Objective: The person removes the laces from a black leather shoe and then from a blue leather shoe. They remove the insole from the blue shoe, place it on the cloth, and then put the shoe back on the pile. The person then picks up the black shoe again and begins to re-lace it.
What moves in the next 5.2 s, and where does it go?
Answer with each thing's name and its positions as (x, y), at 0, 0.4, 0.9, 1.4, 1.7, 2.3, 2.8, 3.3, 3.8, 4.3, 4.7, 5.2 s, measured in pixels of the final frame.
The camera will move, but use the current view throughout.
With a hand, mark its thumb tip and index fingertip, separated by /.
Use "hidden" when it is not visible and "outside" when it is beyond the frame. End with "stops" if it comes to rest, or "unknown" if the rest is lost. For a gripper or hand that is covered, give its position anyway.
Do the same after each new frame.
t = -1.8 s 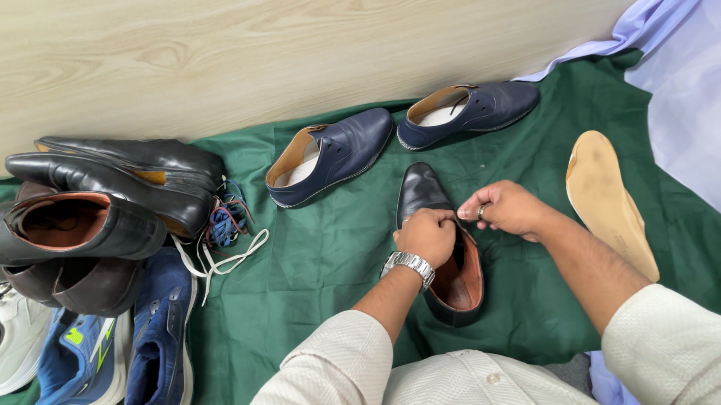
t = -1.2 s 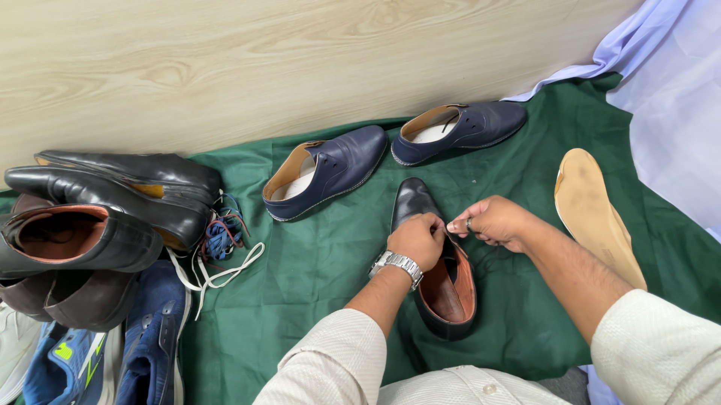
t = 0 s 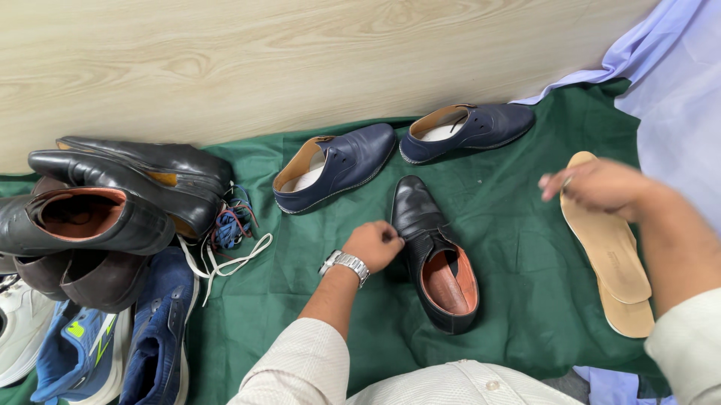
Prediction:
thin black shoelace: (442, 227) (438, 223) (423, 181) (461, 157) (507, 160) (480, 202) (449, 202) (445, 205) (473, 227) (419, 222) (407, 231) (408, 235)
left hand: (399, 240)/(391, 234) (368, 181)/(373, 184) (407, 171)/(414, 175) (406, 178)/(413, 181) (405, 181)/(414, 184) (438, 238)/(410, 232) (441, 192)/(457, 197) (447, 201)/(454, 217) (446, 226)/(422, 215) (399, 229)/(397, 236) (403, 232)/(403, 231) (409, 234)/(404, 229)
right hand: (569, 188)/(551, 195) (474, 202)/(471, 183) (428, 143)/(424, 158) (525, 77)/(521, 113) (617, 38)/(599, 91) (627, 20)/(652, 51) (451, 189)/(448, 201) (453, 190)/(443, 202) (495, 138)/(489, 140) (420, 212)/(418, 209) (412, 228)/(411, 227) (416, 230)/(419, 234)

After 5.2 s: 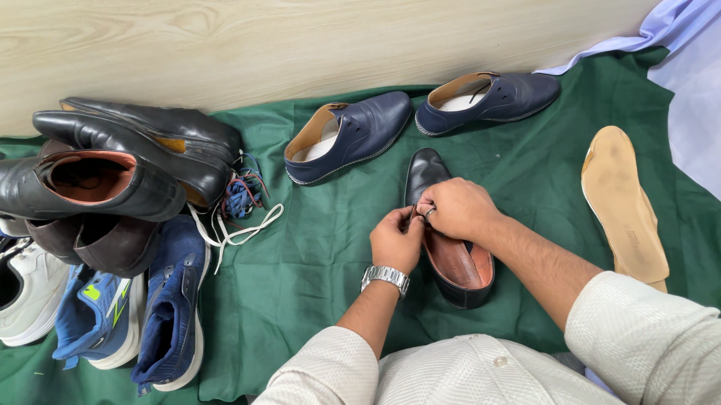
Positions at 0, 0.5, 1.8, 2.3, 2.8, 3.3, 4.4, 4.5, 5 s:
black leather shoe with reddish-brown lining: (447, 241) (447, 241) (440, 227) (446, 232) stops
thin black shoelace: (419, 216) (418, 210) (409, 217) (417, 206) (420, 204) (434, 210) (438, 203) (439, 202) (437, 212)
left hand: (419, 216)/(414, 210) (416, 211)/(414, 213) (374, 243)/(366, 240) (352, 209)/(355, 216) (277, 200)/(291, 201) (285, 183)/(299, 185) (433, 203)/(421, 201) (449, 222)/(429, 222) (432, 216)/(427, 220)
right hand: (427, 211)/(430, 216) (428, 207)/(420, 202) (465, 206)/(457, 197) (489, 184)/(482, 190) (506, 187)/(501, 197) (558, 141)/(558, 158) (470, 180)/(457, 173) (462, 188)/(447, 179) (451, 211)/(451, 209)

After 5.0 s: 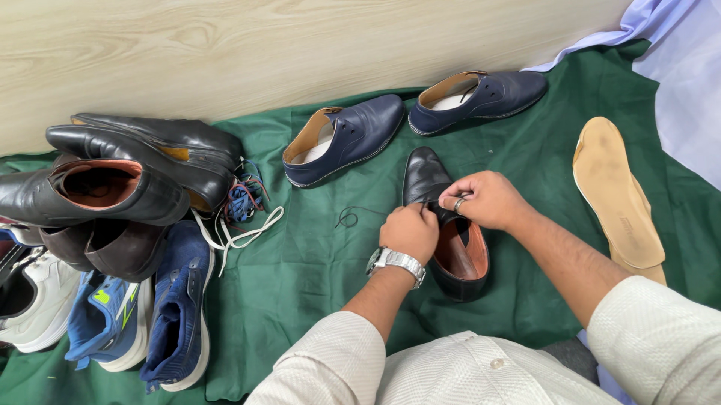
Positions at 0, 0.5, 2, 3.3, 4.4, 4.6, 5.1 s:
thin black shoelace: (433, 205) (426, 202) (401, 208) (434, 199) (447, 172) (439, 173) (449, 206)
left hand: (428, 208)/(424, 213) (423, 204)/(423, 209) (326, 200)/(329, 207) (421, 199)/(420, 202) (448, 154)/(454, 152) (425, 135)/(436, 131) (440, 204)/(438, 203)
right hand: (446, 203)/(446, 202) (437, 207)/(437, 203) (451, 176)/(441, 172) (509, 123)/(502, 136) (450, 165)/(443, 169) (450, 173)/(446, 171) (459, 209)/(463, 205)

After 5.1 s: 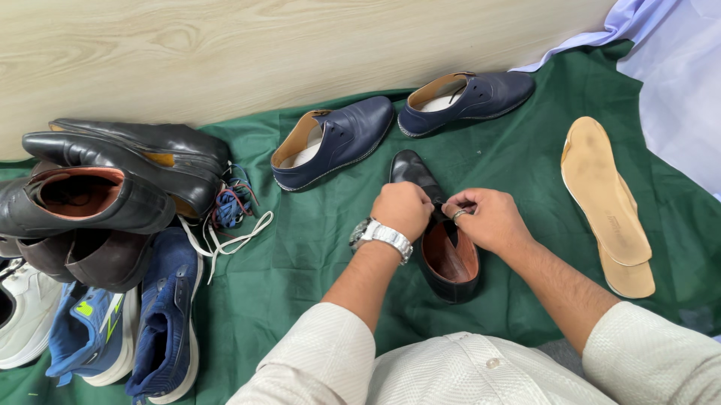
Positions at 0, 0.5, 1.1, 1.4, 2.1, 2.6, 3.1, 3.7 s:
thin black shoelace: (437, 207) (443, 201) (450, 198) (447, 197) (446, 199) (449, 203) (454, 205) (458, 213)
left hand: (429, 205)/(426, 205) (437, 204)/(432, 209) (449, 197)/(447, 202) (445, 202)/(445, 204) (450, 204)/(447, 208) (449, 205)/(445, 210) (445, 209)/(433, 186) (438, 215)/(405, 224)
right hand: (448, 210)/(451, 206) (461, 199)/(451, 201) (461, 197)/(449, 198) (461, 196)/(448, 197) (461, 200)/(448, 199) (457, 205)/(446, 203) (467, 201)/(460, 197) (502, 217)/(499, 227)

